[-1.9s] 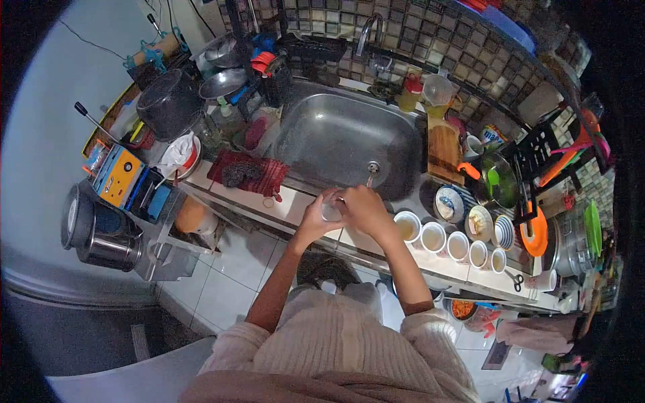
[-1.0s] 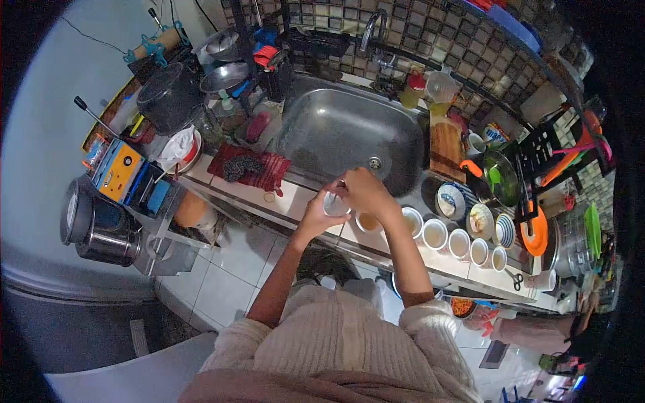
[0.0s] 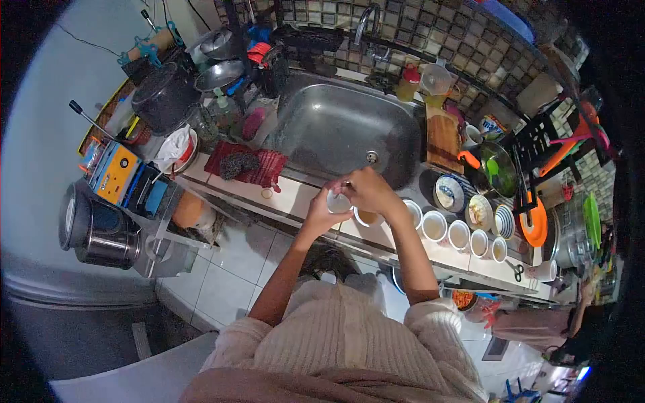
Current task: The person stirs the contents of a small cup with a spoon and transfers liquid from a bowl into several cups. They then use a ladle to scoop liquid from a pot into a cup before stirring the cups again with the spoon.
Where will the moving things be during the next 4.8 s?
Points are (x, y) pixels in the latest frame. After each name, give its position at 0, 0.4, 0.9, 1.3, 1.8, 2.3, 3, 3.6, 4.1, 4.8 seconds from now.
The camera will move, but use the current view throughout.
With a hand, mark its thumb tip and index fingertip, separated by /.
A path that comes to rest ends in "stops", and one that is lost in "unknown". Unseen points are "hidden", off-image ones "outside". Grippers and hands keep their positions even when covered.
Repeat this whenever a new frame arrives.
metal spoon: (341, 191) (344, 193) (343, 194) (343, 198) (361, 193) (363, 205) (370, 199) (359, 211) (354, 210) hidden
right hand: (347, 187)/(343, 187) (346, 196)/(344, 195) (347, 192)/(345, 191) (345, 200)/(342, 198) (379, 210)/(374, 204) (379, 225)/(375, 216) (384, 220)/(384, 213) (369, 220)/(367, 215) (358, 218)/(356, 212) (344, 213)/(346, 207)

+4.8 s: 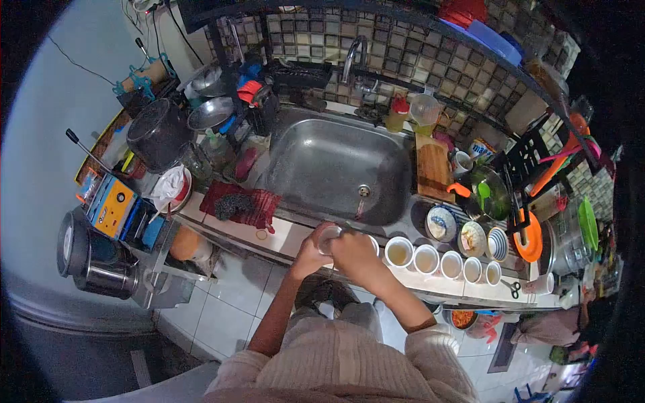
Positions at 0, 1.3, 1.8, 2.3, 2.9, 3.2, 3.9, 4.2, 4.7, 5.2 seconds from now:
metal spoon: hidden hidden hidden (354, 240) (364, 254) (388, 258) (374, 254) stops
left hand: (340, 256)/(333, 225) (340, 255)/(333, 224) (342, 254)/(330, 224) (343, 255)/(332, 224) (345, 255)/(334, 224) (344, 256)/(333, 225) (343, 255)/(334, 225) (345, 255)/(335, 225) (360, 263)/(347, 218) (366, 263)/(362, 226)
right hand: (336, 256)/(337, 250) (342, 245)/(344, 243) (339, 241)/(335, 238) (373, 251)/(370, 244) (388, 277)/(384, 267) (404, 274)/(399, 267) (383, 261)/(381, 255) (383, 260)/(380, 254) stops

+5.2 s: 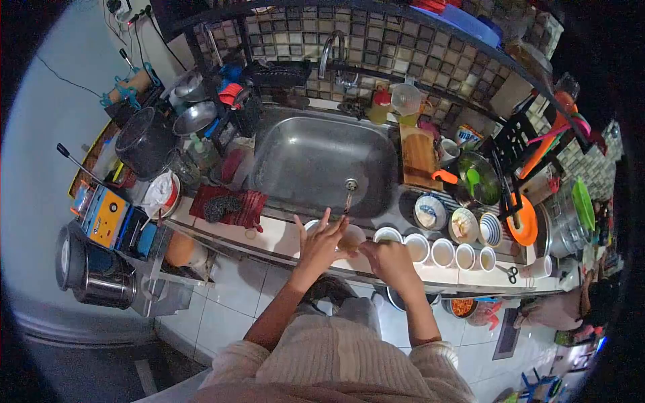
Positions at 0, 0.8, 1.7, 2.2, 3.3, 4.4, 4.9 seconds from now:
metal spoon: (358, 247) hidden (390, 253) (410, 255) (414, 243) (433, 247) (443, 246)
left hand: (354, 256)/(347, 219) (354, 256)/(346, 220) (356, 257)/(346, 218) (389, 264)/(386, 218) (378, 270)/(392, 236) (420, 266)/(412, 234) (416, 271)/(413, 236)
right hand: (365, 253)/(363, 249) (363, 248)/(360, 247) (402, 268)/(399, 257) (425, 266)/(422, 262) (425, 253)/(423, 246) (442, 253)/(439, 248) (440, 248)/(433, 245)

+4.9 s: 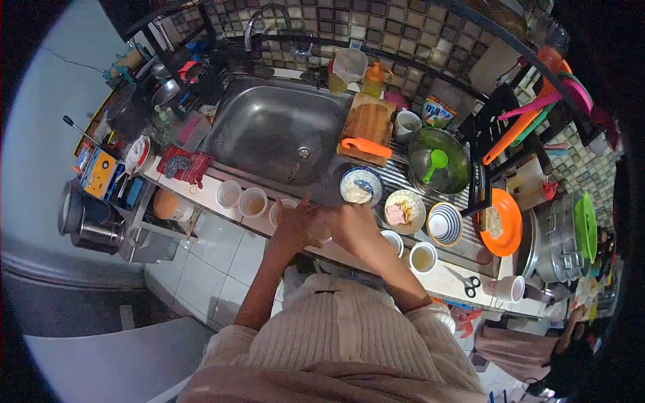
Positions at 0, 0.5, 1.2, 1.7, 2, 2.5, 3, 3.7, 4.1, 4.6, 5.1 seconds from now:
metal spoon: (333, 224) (338, 224) (371, 249) (379, 249) (384, 250) (392, 250) (407, 243) (413, 252) (435, 248) (439, 216) (434, 207)
left hand: (319, 248)/(321, 209) (317, 250)/(324, 210) (352, 256)/(349, 216) (352, 257)/(351, 220) (352, 257)/(352, 219) (350, 257)/(350, 220) (351, 258)/(351, 220) (377, 266)/(385, 231) (368, 248)/(368, 215) (270, 198)/(258, 178) (248, 199)/(233, 178)
right hand: (333, 226)/(326, 221) (357, 232)/(352, 228) (388, 257)/(383, 251) (377, 247)/(371, 239) (378, 243)/(373, 235) (409, 266)/(411, 263) (432, 254)/(433, 251) (426, 262)/(429, 258) (455, 255)/(457, 252) (459, 222)/(457, 218) (448, 215)/(447, 212)

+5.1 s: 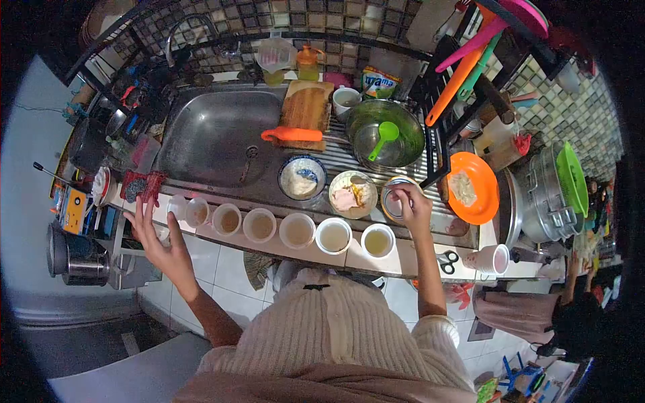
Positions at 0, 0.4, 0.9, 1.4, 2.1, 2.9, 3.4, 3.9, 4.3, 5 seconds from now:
metal spoon: (380, 184) (378, 184) (378, 185) (383, 189) (386, 187) (406, 199) (415, 204) (418, 204) (372, 212) (316, 227)
left hand: (169, 214)/(151, 197) (180, 209)/(163, 190) (179, 207)/(165, 188) (181, 205)/(168, 187) (182, 205)/(172, 188) (193, 204)/(185, 190) (199, 199)/(188, 184) (211, 196)/(202, 180) (202, 203)/(194, 188) (189, 217)/(179, 202)
right hand: (398, 190)/(396, 187) (397, 187)/(395, 186) (394, 180)/(395, 181) (398, 170)/(400, 171) (409, 171)/(410, 173) (451, 190)/(447, 191) (462, 199)/(459, 197) (468, 196)/(466, 196) (427, 198)/(419, 202) (328, 230)/(329, 226)

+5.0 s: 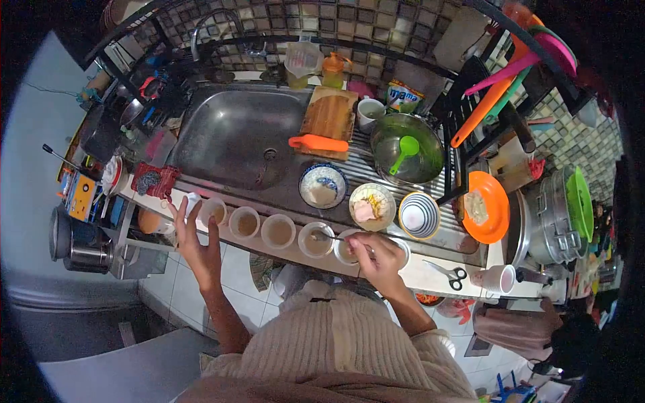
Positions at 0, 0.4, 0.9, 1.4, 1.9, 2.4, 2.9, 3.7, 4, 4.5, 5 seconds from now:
metal spoon: (340, 239) (337, 239) (340, 240) (337, 247) (314, 235) (318, 232) (317, 242) (339, 247) (346, 237) (358, 240) (424, 222)
left hand: (209, 218)/(200, 202) (205, 220)/(196, 204) (206, 217)/(197, 200) (207, 218)/(197, 203) (205, 224)/(195, 208) (196, 223)/(186, 208) (178, 234)/(167, 222) (177, 230)/(165, 218) (180, 235)/(165, 224) (206, 222)/(185, 206) (201, 208)/(190, 201)
right hand: (352, 243)/(353, 239) (350, 241)/(351, 241) (355, 243)/(356, 242) (343, 252)/(348, 247) (316, 236)/(316, 232) (319, 220)/(323, 219) (317, 248)/(318, 241) (358, 260)/(360, 254) (387, 227)/(379, 232) (420, 240)/(414, 235) (467, 246)/(460, 241)

